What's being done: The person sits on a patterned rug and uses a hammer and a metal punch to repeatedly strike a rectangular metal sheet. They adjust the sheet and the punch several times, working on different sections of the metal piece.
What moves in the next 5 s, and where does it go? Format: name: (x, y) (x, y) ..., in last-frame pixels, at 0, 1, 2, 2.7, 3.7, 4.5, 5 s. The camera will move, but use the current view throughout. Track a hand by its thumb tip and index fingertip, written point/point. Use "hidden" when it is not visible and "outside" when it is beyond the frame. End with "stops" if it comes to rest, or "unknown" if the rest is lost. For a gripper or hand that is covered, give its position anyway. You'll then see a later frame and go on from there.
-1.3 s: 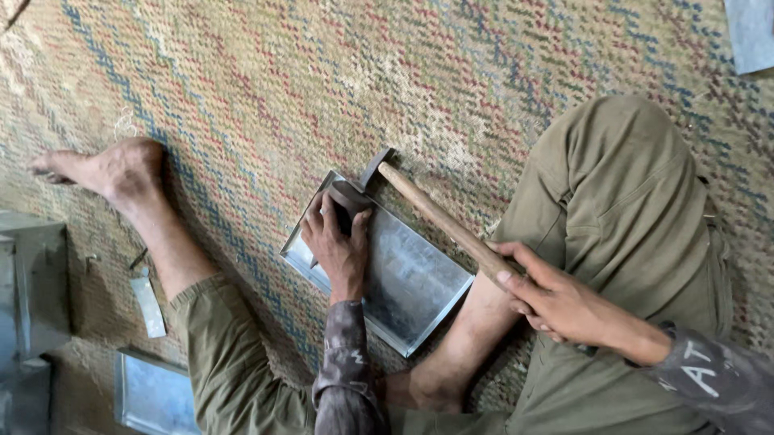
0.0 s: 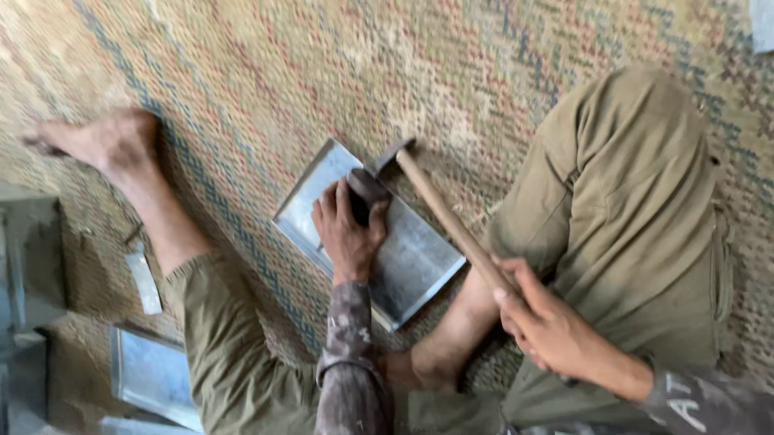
wooden-handled hammer: (468, 244) (499, 219) (491, 251) (543, 234) (514, 234) (508, 236) (506, 208)
rectangular sheet-metal tray: (368, 236) (346, 204) (341, 186) (339, 188) (311, 149) stops
dark tapered metal punch block: (358, 202) (361, 194) (367, 195) (393, 218) (377, 184) stops
left hand: (37, 132)/(73, 107) (376, 199)/(340, 172) (390, 199)/(359, 165) (434, 245)/(384, 197) (407, 192)/(378, 167) (407, 189)/(383, 168) (408, 187)/(359, 153)
right hand: (500, 284)/(494, 259) (512, 276)/(505, 251) (528, 295)/(524, 270) (565, 314)/(547, 301) (551, 287)/(539, 279) (546, 270)/(536, 266) (537, 258)/(514, 262)

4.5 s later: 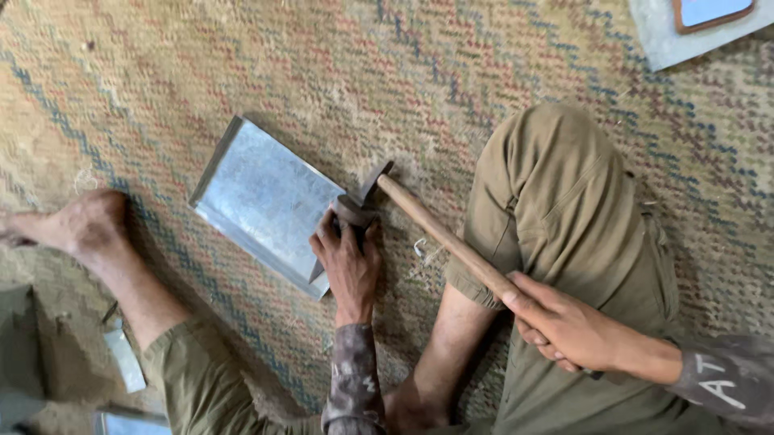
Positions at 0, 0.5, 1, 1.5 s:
wooden-handled hammer: (473, 260) (466, 234) (476, 212) (486, 187)
rectangular sheet-metal tray: (276, 205) (274, 208) (278, 203) (279, 189)
dark tapered metal punch block: (347, 225) (345, 230) (378, 275) (386, 263)
left hand: (374, 227)/(349, 211) (375, 225)/(324, 200) (401, 279)/(357, 246) (351, 241)/(335, 235)
right hand: (511, 289)/(505, 284) (501, 278)/(483, 283) (506, 253)/(487, 256) (513, 224)/(499, 224)

